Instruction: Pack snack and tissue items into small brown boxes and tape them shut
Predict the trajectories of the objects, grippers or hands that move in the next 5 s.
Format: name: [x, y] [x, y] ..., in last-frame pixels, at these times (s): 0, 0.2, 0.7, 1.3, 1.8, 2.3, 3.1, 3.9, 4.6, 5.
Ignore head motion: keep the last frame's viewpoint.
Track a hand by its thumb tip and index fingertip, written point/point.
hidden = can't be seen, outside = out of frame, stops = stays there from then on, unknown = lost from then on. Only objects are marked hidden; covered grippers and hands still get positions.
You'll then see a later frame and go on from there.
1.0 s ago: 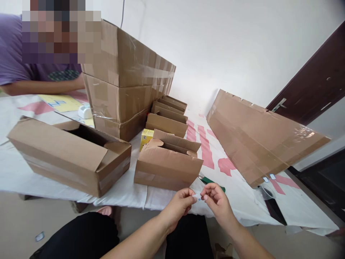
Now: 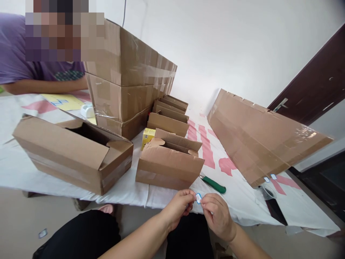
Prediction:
small blue-edged white label: [198, 197] [198, 196] [198, 201] hidden hidden hidden hidden hidden [183, 194] [187, 195]
left hand: [198, 197]/[194, 199] [200, 194]/[195, 199] [200, 200]/[195, 200] [199, 201]/[196, 202] [196, 202]/[193, 202] [194, 204]/[191, 204] [192, 192]/[189, 194] [187, 185]/[185, 191] [185, 185]/[183, 188] [184, 191]/[184, 193]
right hand: [206, 206]/[202, 208] [204, 199]/[206, 194] [200, 200]/[204, 194] [205, 199]/[203, 197] [205, 203]/[198, 204] [205, 204]/[197, 205] [198, 200]/[195, 196] [186, 198]/[183, 195] [183, 200]/[180, 192] [188, 198]/[187, 194]

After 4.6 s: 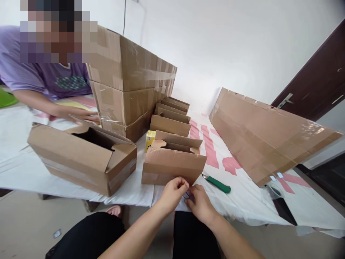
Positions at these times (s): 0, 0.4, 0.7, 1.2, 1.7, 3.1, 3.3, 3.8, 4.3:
small blue-edged white label: [187, 194] [191, 195] [193, 195] [193, 202] [194, 194] [195, 192] [197, 195] [204, 194] [213, 189]
left hand: [189, 185]/[187, 189] [188, 191]/[188, 193] [192, 198]/[192, 198] [194, 199]/[192, 199] [195, 196]/[192, 197] [195, 195]/[193, 195] [196, 196]/[193, 197] [200, 198]/[194, 198] [199, 195]/[193, 197]
right hand: [188, 201]/[184, 192] [192, 198]/[191, 194] [193, 198]/[195, 194] [194, 197]/[195, 203] [199, 195]/[195, 199] [197, 193]/[196, 196] [198, 193]/[198, 197] [203, 192]/[204, 196] [214, 186]/[212, 191]

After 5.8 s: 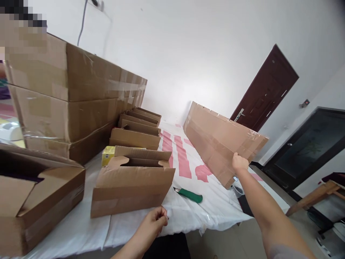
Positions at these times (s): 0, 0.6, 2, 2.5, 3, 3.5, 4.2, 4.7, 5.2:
small brown snack box: [133, 184] [133, 184] [133, 184] [133, 184] [133, 184] [133, 184] [132, 184] [134, 187] [140, 187]
small blue-edged white label: hidden [178, 209] [247, 164] stops
small blue-edged white label: hidden hidden [169, 217] [168, 217] [249, 159] [250, 160] stops
left hand: [169, 216]/[164, 218] [167, 217]/[172, 219] [163, 201]/[169, 204] [164, 199]/[169, 204] [171, 205]/[170, 213] [173, 212]/[170, 218] [112, 187]/[106, 165] [113, 195]/[116, 180] [120, 198]/[124, 177]
right hand: [232, 157]/[234, 156] [178, 197]/[177, 211] [216, 180]/[217, 179] [170, 219]/[172, 219] [248, 156]/[248, 159] [240, 158]/[244, 154] [154, 161]/[146, 167] unknown

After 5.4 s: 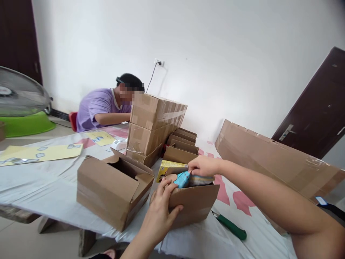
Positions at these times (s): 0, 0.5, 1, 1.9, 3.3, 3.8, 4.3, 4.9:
small brown snack box: [190, 199] [201, 200] [201, 200] [201, 200] [186, 162] [183, 160] [176, 154] [174, 153]
blue snack packet: [189, 179] [204, 139] [201, 144] [179, 214] [182, 185] [176, 181] [172, 174] [173, 173]
left hand: [175, 203]/[178, 187] [191, 148]/[185, 144] [196, 137]/[195, 136] [169, 197]/[167, 196] [183, 182]/[180, 169] [184, 189]/[193, 183] [178, 179]/[187, 174] [184, 216]/[194, 199]
right hand: [193, 176]/[192, 177] [219, 139]/[218, 142] [221, 144]/[214, 143] [190, 216]/[196, 205] unknown

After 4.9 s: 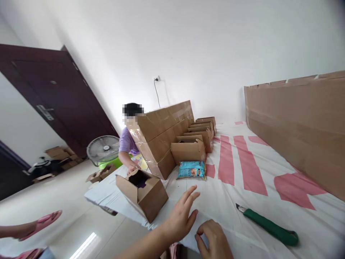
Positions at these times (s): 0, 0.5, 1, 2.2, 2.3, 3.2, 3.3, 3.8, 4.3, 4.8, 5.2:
small brown box with purple tissue pack: [143, 194] [143, 194] [154, 192] [180, 197] [185, 200] [201, 213] [201, 213] [203, 209] [203, 209] [201, 212] [202, 212]
green utility knife: [268, 225] [268, 225] [268, 225] [268, 225] [268, 225] [181, 185] [180, 184] [216, 199] [266, 215] [256, 219] [245, 223]
left hand: [192, 211]/[201, 194] [130, 180]/[131, 169] [143, 179]/[140, 168] [160, 185]/[165, 177] [163, 187]/[169, 179] [176, 191]/[181, 180] [176, 191]/[181, 181] [177, 191]/[182, 181] [177, 190]/[182, 178] [177, 190]/[182, 178] [161, 187]/[157, 188]
right hand: [201, 234]/[200, 238] [199, 234]/[199, 241] [199, 236]/[198, 241] [202, 241]/[201, 243] [209, 237]/[209, 239] [190, 189]/[183, 182] [189, 190]/[184, 184] [228, 207]/[217, 197] [273, 222]/[266, 210] [205, 193]/[192, 188] [195, 187]/[193, 188]

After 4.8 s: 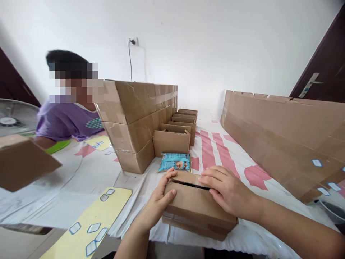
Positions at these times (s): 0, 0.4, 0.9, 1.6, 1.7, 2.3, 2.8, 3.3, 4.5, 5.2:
small brown box with purple tissue pack: [199, 206] [198, 207] [198, 206] [198, 206] [198, 206] [198, 207] [201, 206] [197, 201] [201, 224] [197, 220]
green utility knife: [250, 204] [253, 210] [259, 223] [259, 223] [259, 223] [259, 223] [259, 223] [259, 223] hidden hidden
long yellow sticker sheet: [92, 227] [92, 227] [107, 219] [68, 201] [66, 202] outside hidden hidden hidden hidden
left hand: [176, 187]/[177, 172] [141, 183]/[131, 185] [152, 200]/[151, 189] [86, 198]/[83, 198] [88, 198]/[85, 199] [118, 187]/[113, 180] [174, 204]/[182, 193] [175, 197]/[182, 192] outside/[205, 257] [196, 252]/[182, 256]
right hand: [214, 187]/[199, 183] [201, 182]/[195, 183] [199, 175]/[198, 181] [200, 172]/[199, 179] [200, 172]/[199, 178] [202, 167]/[201, 173] [207, 160]/[208, 166] [265, 202]/[260, 205] outside/[217, 229] [219, 215]/[212, 217]

